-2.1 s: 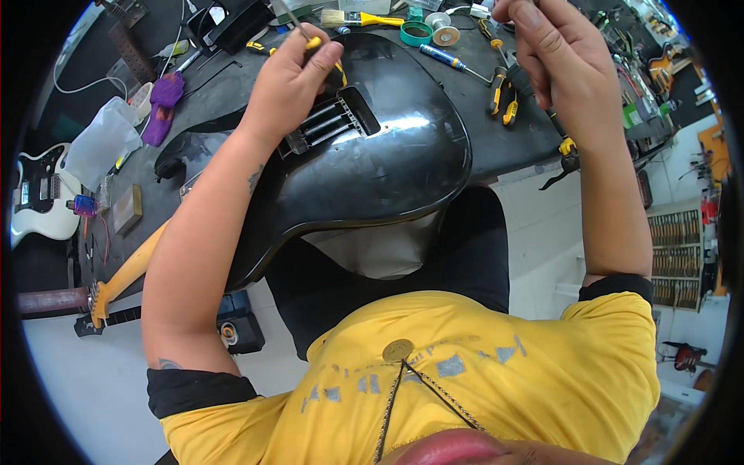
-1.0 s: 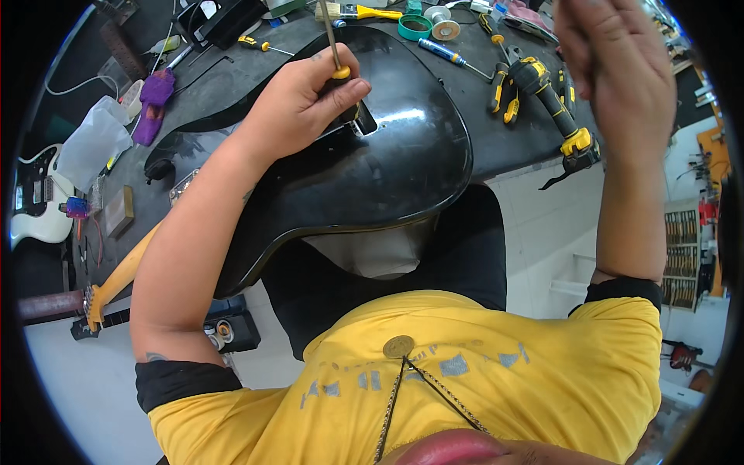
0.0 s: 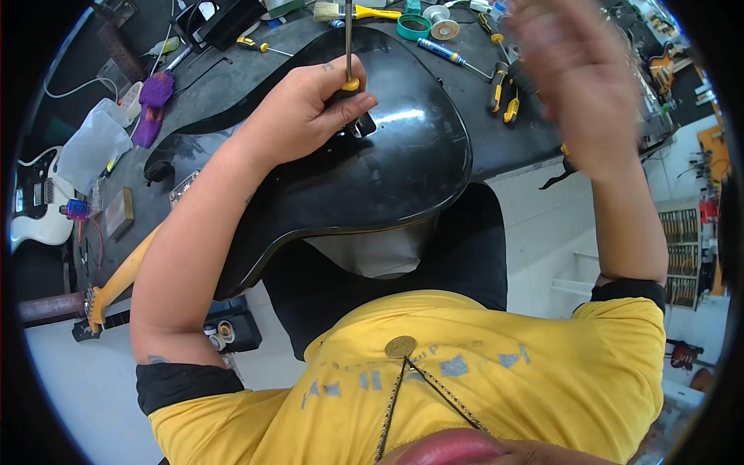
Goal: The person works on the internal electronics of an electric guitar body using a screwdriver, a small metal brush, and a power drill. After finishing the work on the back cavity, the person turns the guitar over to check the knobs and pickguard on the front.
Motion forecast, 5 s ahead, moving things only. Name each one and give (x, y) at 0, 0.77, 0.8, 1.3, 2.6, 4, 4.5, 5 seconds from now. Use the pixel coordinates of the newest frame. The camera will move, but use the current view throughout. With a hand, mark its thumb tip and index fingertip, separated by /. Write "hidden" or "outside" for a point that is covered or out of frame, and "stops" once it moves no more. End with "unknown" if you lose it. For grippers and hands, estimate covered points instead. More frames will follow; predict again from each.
black and sunburst electric guitar: (316, 163) (316, 163) (316, 163) (316, 163) (316, 163) (316, 163) (316, 163) (273, 167)
long yellow and black screwdriver: (350, 78) (340, 66) (336, 66) (338, 63) (327, 53) (147, 140) stops
wooden-handled wire brush: hidden hidden hidden hidden hidden (490, 120) (475, 109) (475, 109)
yellow and black cordless drill: (552, 107) (552, 107) (552, 107) (552, 107) (552, 107) (552, 107) (564, 89) (661, 95)
left hand: (368, 102)/(355, 95) (358, 83)/(345, 81) (355, 85)/(341, 83) (356, 79)/(342, 77) (351, 70)/(333, 69) (155, 159)/(147, 142) (156, 228)/(153, 221) (165, 227)/(159, 221)
right hand: (484, 57)/(479, 43) (549, 14)/(529, 15) (477, 41)/(489, 44) outside outside (509, 152)/(514, 137) (535, 99)/(550, 81) (624, 85)/(627, 79)

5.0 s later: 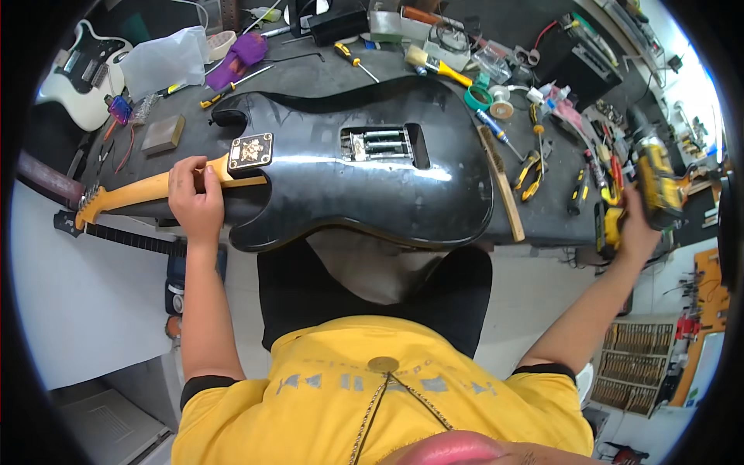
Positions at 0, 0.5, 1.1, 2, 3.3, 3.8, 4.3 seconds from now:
black and sunburst electric guitar: (331, 163) (339, 176) (339, 176) (339, 176) (340, 176) (338, 178) (332, 178)
yellow and black cordless drill: (645, 192) (561, 154) (491, 157) (488, 160) (483, 147) (483, 149) (490, 171)
left hand: (204, 171)/(201, 162) (476, 88)/(483, 52) (417, 121)/(422, 106) (412, 108)/(417, 98) (392, 67)/(397, 77) (390, 72)/(392, 78) (398, 75)/(392, 78)
right hand: (623, 185)/(628, 182) (551, 135)/(528, 121) (486, 122)/(457, 147) (481, 128)/(456, 156) (472, 120)/(450, 151) (479, 123)/(445, 151) (494, 147)/(456, 174)

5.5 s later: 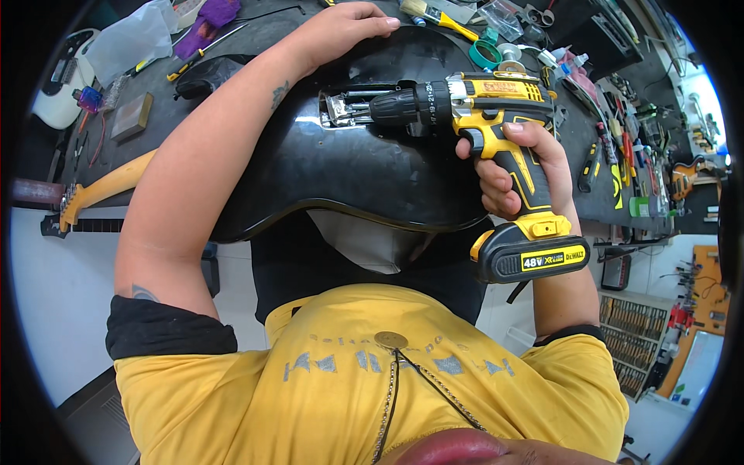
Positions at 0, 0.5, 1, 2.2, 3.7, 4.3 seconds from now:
yellow and black cordless drill: (506, 151) (502, 148) (502, 144) (504, 133) (498, 133) (506, 139)
right hand: (514, 123)/(466, 150) (504, 116)/(472, 148) (500, 115)/(462, 148) (506, 104)/(457, 131) (492, 100)/(446, 125) (503, 105)/(456, 134)

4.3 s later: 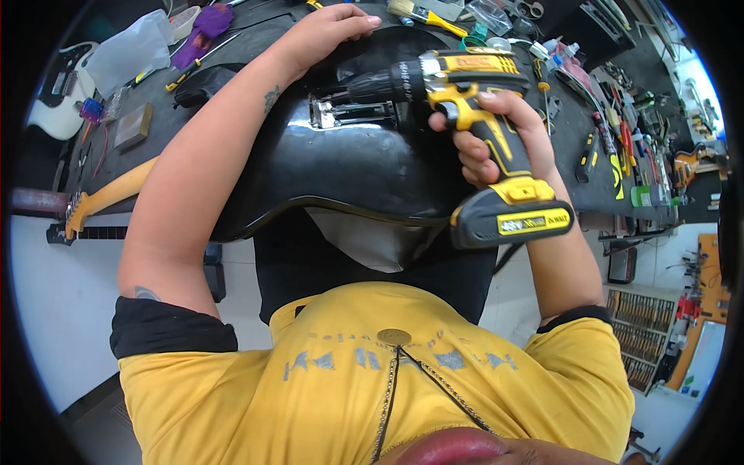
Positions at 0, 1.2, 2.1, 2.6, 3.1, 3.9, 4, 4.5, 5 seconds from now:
black and sunburst electric guitar: (314, 151) (312, 150) (330, 131) (316, 137) (302, 135) (311, 131) (308, 131) (295, 124) (245, 144)
yellow and black cordless drill: (488, 128) (488, 134) (604, 156) (575, 136) (581, 153) stops
left hand: (374, 22)/(372, 31) (380, 25)/(373, 31) (369, 29)/(366, 30) (197, 124)/(198, 103) (193, 212)/(194, 211) (145, 209)/(150, 203) (126, 200)/(139, 190) (152, 167)/(180, 165) (109, 222)/(127, 206)
right hand: (486, 96)/(442, 128) (476, 106)/(442, 141) (597, 162)/(607, 144) (573, 146)/(591, 145) (379, 129)/(385, 97) (453, 74)/(472, 77) (450, 64)/(467, 73) (463, 52)/(490, 56) (600, 150)/(615, 113)

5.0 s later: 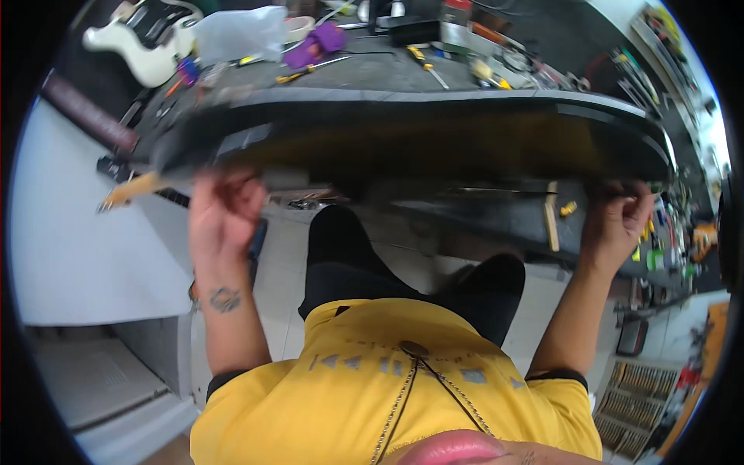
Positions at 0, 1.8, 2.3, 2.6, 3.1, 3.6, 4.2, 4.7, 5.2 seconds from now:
black and sunburst electric guitar: (389, 139) (384, 170) (399, 171) (401, 171) (391, 167) stops
thin black tremolo arm: (370, 52) (370, 52) (360, 54) (382, 37) (445, 115) (429, 137) (472, 91) (475, 124) (460, 185)
left hand: (212, 161)/(234, 156) (259, 176)/(269, 157) (279, 178)/(283, 161) (283, 174)/(288, 157) (270, 173)/(274, 157) (271, 170)/(273, 156) (273, 172)/(271, 156) (273, 172)/(272, 156) (275, 174)/(278, 157)
right hand: (612, 193)/(626, 169) (525, 153)/(528, 142) (391, 62)/(389, 60) (420, 52)/(417, 50) (474, 124)/(471, 115) (467, 133)/(467, 125) (471, 133)/(483, 130) (481, 130)/(486, 125) (485, 165)/(470, 160)

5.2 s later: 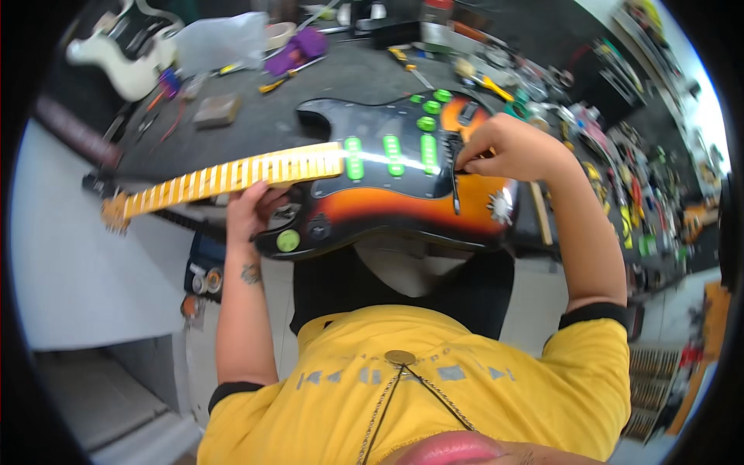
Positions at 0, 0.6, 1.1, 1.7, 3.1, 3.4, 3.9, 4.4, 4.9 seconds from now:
thin black tremolo arm: (455, 186) (458, 150) (460, 122) (469, 126) (470, 133) (467, 135) (475, 121) (471, 128) hidden
right hand: (479, 164)/(463, 161) (487, 157)/(460, 150) (489, 134)/(466, 121) (494, 134)/(480, 124) (487, 140)/(470, 134) (488, 140)/(470, 133) (491, 140)/(472, 126) (487, 145)/(487, 132) (394, 153)/(408, 99)

